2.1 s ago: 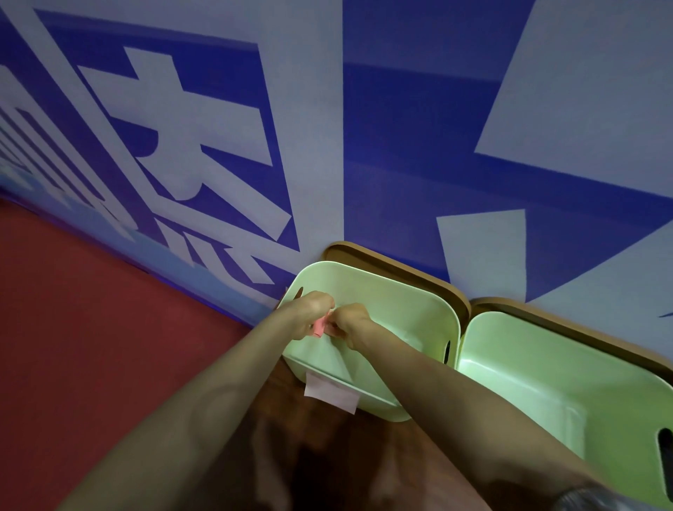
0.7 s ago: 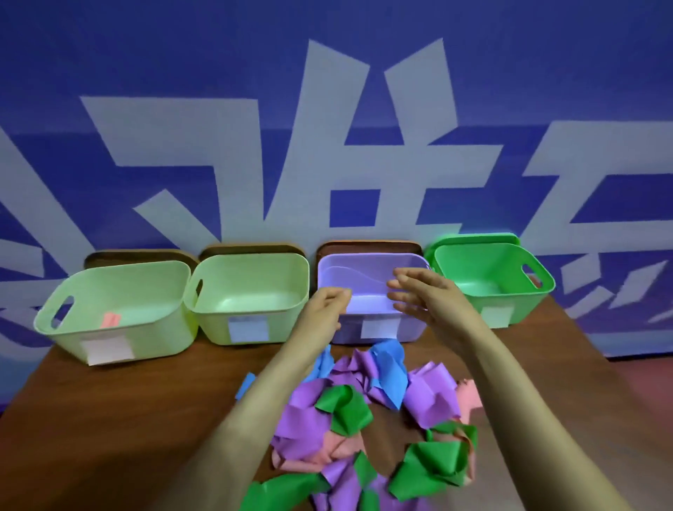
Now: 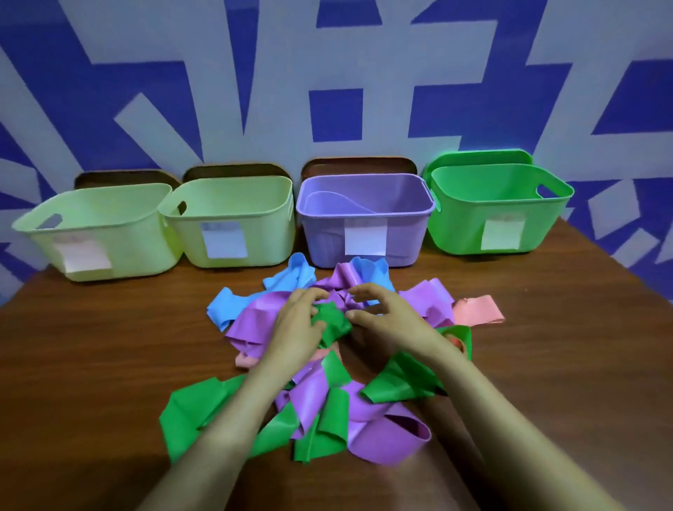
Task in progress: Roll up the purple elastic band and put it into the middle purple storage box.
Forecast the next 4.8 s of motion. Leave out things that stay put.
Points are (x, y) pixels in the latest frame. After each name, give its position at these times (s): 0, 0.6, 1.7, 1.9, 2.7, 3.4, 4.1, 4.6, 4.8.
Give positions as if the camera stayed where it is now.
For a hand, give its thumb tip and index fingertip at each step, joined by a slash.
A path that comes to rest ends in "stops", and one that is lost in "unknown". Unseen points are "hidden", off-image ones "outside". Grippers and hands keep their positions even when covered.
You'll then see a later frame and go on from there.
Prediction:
purple elastic band: (428, 301) (428, 301) (428, 301) (428, 301) (391, 285) (344, 278) (317, 281) (367, 301) (379, 283)
pink elastic band: (475, 311) (475, 311) (403, 409) (348, 427) hidden hidden hidden hidden hidden
green elastic band: (410, 376) (423, 371) (353, 249) (311, 274) (322, 358) outside stops
left hand: (319, 323)/(328, 295) (377, 415)/(366, 384) (359, 269)/(364, 268) (314, 269)/(313, 259) (320, 286)/(325, 296) (340, 251)/(334, 256) (285, 176)/(288, 171) (341, 203)/(346, 205) (374, 282)/(351, 268)
right hand: (345, 313)/(345, 293) (391, 384)/(402, 380) (390, 177)/(373, 173) (368, 242)/(359, 244) (394, 260)/(387, 258) (418, 174)/(401, 191) (400, 260)/(397, 257) (371, 192)/(373, 194) (395, 147)/(399, 163)

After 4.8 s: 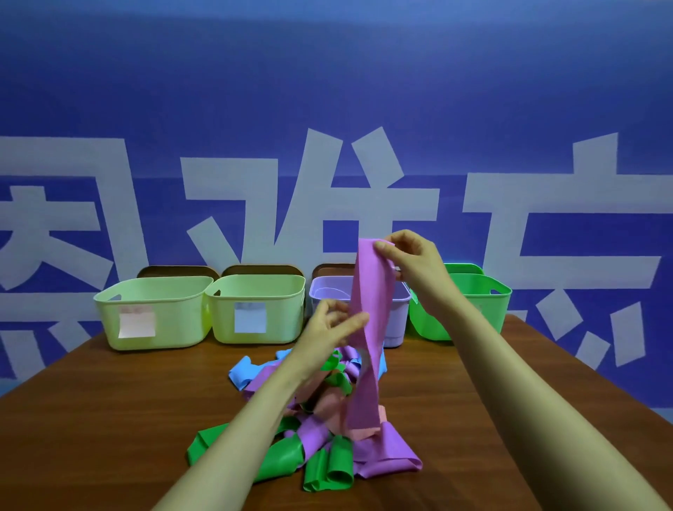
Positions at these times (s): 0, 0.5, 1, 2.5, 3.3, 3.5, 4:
purple elastic band: (370, 329) (384, 322) (373, 311) (372, 352) (387, 298) (382, 315) (396, 393)
left hand: (366, 316)/(353, 310) (359, 409)/(373, 382) (341, 329)/(341, 318) (380, 256)/(395, 254) (377, 368)/(380, 370) (386, 370)/(384, 357) (390, 400)/(395, 391)
right hand: (376, 240)/(378, 248) (414, 224)/(418, 229) (423, 243)/(424, 246) (394, 241)/(377, 229) (399, 215)/(397, 214) (392, 240)/(392, 240) (401, 257)/(402, 257)

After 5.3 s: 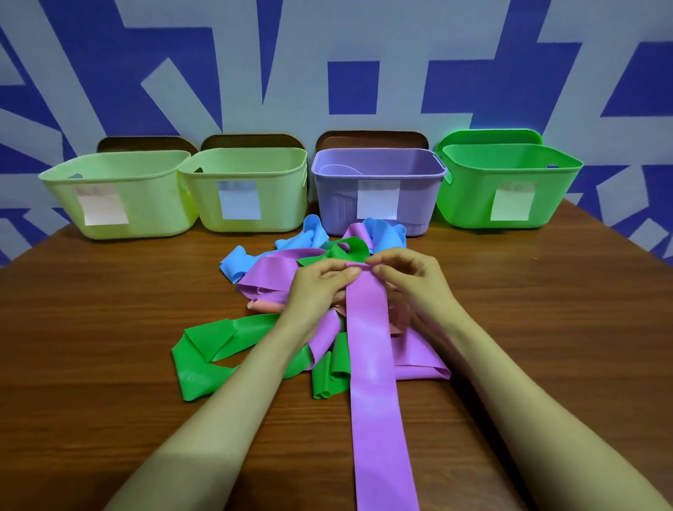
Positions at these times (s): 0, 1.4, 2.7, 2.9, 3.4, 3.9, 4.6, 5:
purple elastic band: (373, 379) (376, 380) (379, 375) (380, 375) (382, 373) (379, 373) (378, 360) (380, 355)
left hand: (357, 274)/(360, 268) (364, 283)/(365, 267) (372, 292)/(357, 279) (370, 290)/(354, 275) (365, 272)/(367, 273) (366, 278)/(362, 269) stops
right hand: (373, 270)/(367, 264) (370, 283)/(371, 273) (373, 273)/(369, 271) (372, 281)/(370, 272) (371, 287)/(373, 274) (373, 274)/(370, 277) (376, 281)/(379, 268) (373, 272)/(373, 261)

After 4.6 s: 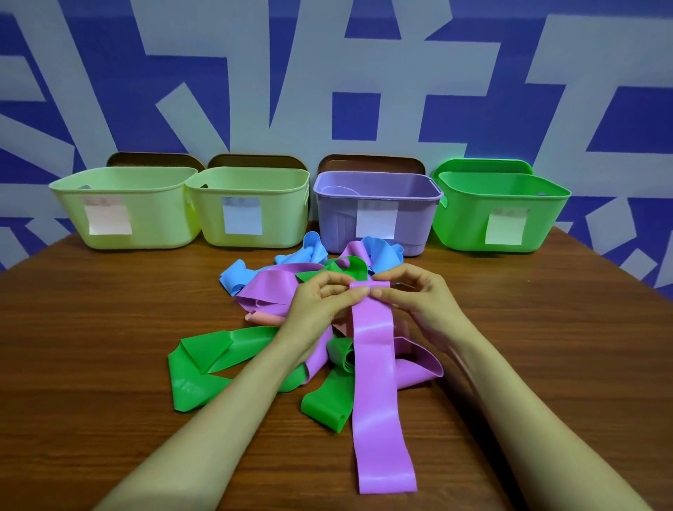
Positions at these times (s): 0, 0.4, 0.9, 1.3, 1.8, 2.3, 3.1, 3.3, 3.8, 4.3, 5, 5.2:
purple elastic band: (374, 374) (377, 369) (379, 361) (383, 357) (384, 357) (381, 346) (381, 336) (376, 334) (373, 332) (379, 334) (375, 324) (377, 322)
left hand: (366, 291)/(358, 283) (364, 295)/(357, 281) (369, 302)/(361, 286) (366, 287)/(360, 283) (368, 301)/(359, 285) (371, 297)/(364, 289) (362, 291)/(360, 278) (358, 284)/(359, 276) (350, 277)/(352, 275) (355, 278)/(360, 274) (364, 295)/(363, 282) (364, 285)/(363, 278)
right hand: (374, 294)/(377, 282) (371, 286)/(372, 276) (373, 285)/(377, 283) (371, 299)/(377, 283) (376, 284)/(369, 286) (377, 286)/(371, 280) (376, 282)/(373, 279) (377, 281)/(369, 284) (366, 287)/(361, 279) (373, 285)/(361, 277) (374, 298)/(381, 277) (374, 301)/(380, 280)

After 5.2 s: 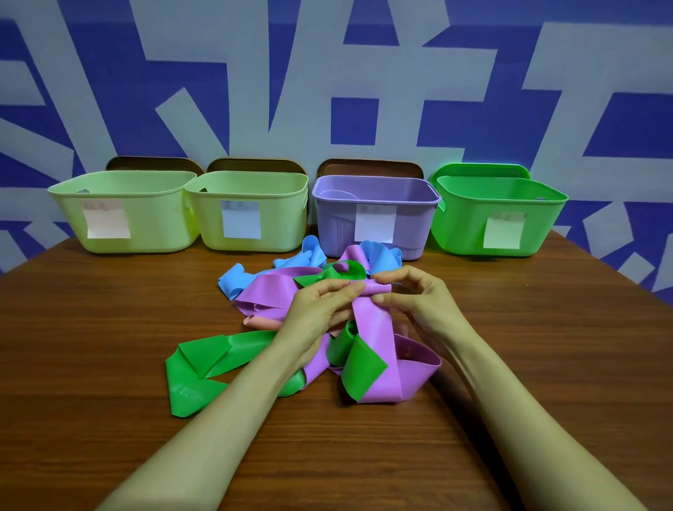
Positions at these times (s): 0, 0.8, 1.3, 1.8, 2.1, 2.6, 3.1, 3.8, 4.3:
purple elastic band: (375, 327) (370, 317) (369, 311) (375, 306) (374, 304) (373, 302) (373, 293) (371, 289) (370, 288)
left hand: (362, 289)/(362, 282) (366, 300)/(362, 286) (361, 290)/(360, 278) (372, 302)/(365, 284) (370, 303)/(366, 290) (363, 290)/(363, 284) (367, 298)/(359, 274) (360, 286)/(361, 279) (363, 300)/(359, 279)
right hand: (373, 305)/(379, 284) (374, 291)/(371, 279) (373, 303)/(371, 277) (382, 276)/(378, 279) (381, 290)/(379, 277) (373, 285)/(373, 274) (380, 287)/(379, 282) (377, 298)/(375, 274) (378, 288)/(384, 274)

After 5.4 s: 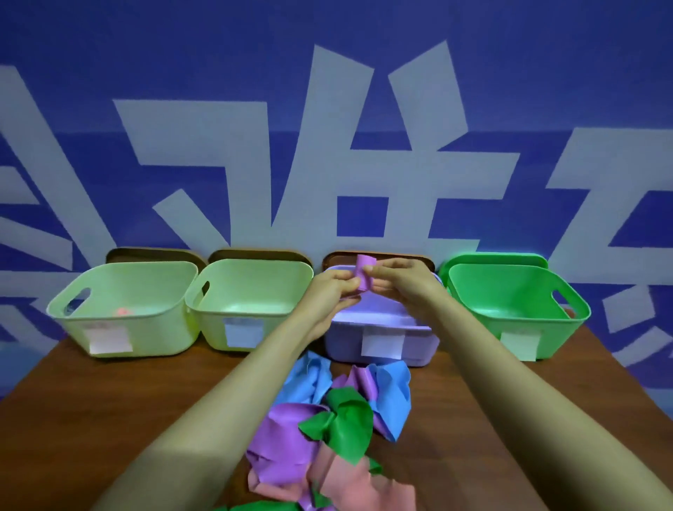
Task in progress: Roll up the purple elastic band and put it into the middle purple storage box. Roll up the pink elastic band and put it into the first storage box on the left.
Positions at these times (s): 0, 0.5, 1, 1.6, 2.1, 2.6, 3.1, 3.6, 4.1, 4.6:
purple elastic band: (365, 272) (361, 270) (346, 304) (343, 311) (342, 314) (342, 314) hidden hidden hidden hidden
pink elastic band: (357, 485) (357, 485) (357, 485) (357, 485) (357, 485) (357, 485) (357, 485) (384, 491) (418, 426) (402, 465)
green elastic band: (345, 421) (345, 421) (345, 421) (345, 421) (345, 421) (345, 421) (345, 421) (348, 465) (356, 403) (368, 402)
left hand: (359, 282)/(360, 275) (353, 282)/(357, 275) (351, 267)/(345, 283) (349, 286)/(351, 290) (354, 266)/(350, 282) (343, 291)/(344, 289) (356, 462)/(347, 431) (351, 449)/(343, 446) (324, 403)/(336, 395) (334, 404)/(342, 400)
right hand: (365, 269)/(367, 269) (362, 270)/(366, 268) (348, 305)/(351, 303) (344, 314)/(346, 313) (362, 275)/(361, 277) (388, 285)/(390, 275) (369, 454)/(351, 418) (377, 459)/(372, 459) (457, 381)/(446, 379) (417, 378)/(409, 391)

